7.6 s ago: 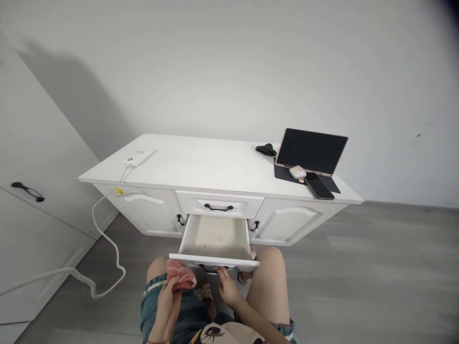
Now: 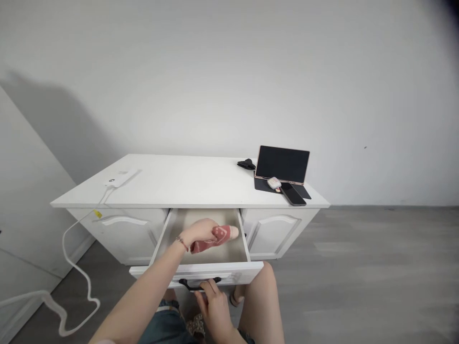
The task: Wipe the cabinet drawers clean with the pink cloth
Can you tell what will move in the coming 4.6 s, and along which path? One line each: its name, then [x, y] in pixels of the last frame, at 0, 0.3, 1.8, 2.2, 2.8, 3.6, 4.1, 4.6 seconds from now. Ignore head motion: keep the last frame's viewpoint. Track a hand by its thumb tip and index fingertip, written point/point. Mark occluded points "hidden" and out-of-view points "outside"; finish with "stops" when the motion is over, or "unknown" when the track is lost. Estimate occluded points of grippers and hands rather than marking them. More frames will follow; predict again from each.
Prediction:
pink patterned cloth: [216, 236] [229, 250] [218, 219] [211, 250] [206, 229] [196, 222] [190, 232] [182, 249]
left hand: [216, 239]/[213, 239] [223, 256]/[224, 254] [211, 233]/[224, 220] [200, 263]/[218, 251] [199, 232]/[211, 229] [192, 229]/[199, 220] unknown

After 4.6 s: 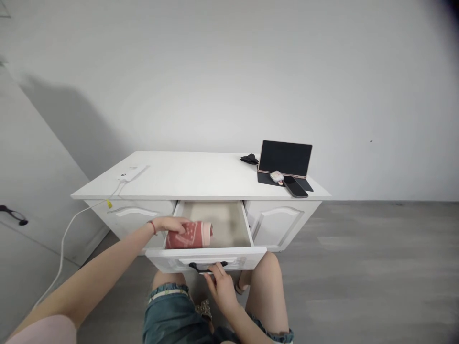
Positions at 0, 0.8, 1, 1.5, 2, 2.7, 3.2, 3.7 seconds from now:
pink patterned cloth: [190, 235] [136, 293] [162, 267] [209, 255] [246, 262] [201, 271] [162, 261] [211, 244]
left hand: [180, 236]/[192, 236] [153, 286]/[138, 286] [173, 270]/[158, 267] [209, 265]/[209, 253] [251, 273]/[257, 260] [195, 280]/[209, 271] [165, 269]/[164, 258] [211, 258]/[209, 243]
right hand: [208, 274]/[206, 272] [208, 276]/[205, 270] [211, 285]/[207, 268] [215, 290]/[212, 268] [236, 313]/[226, 301] [228, 321]/[216, 321] [217, 298]/[208, 290] unknown

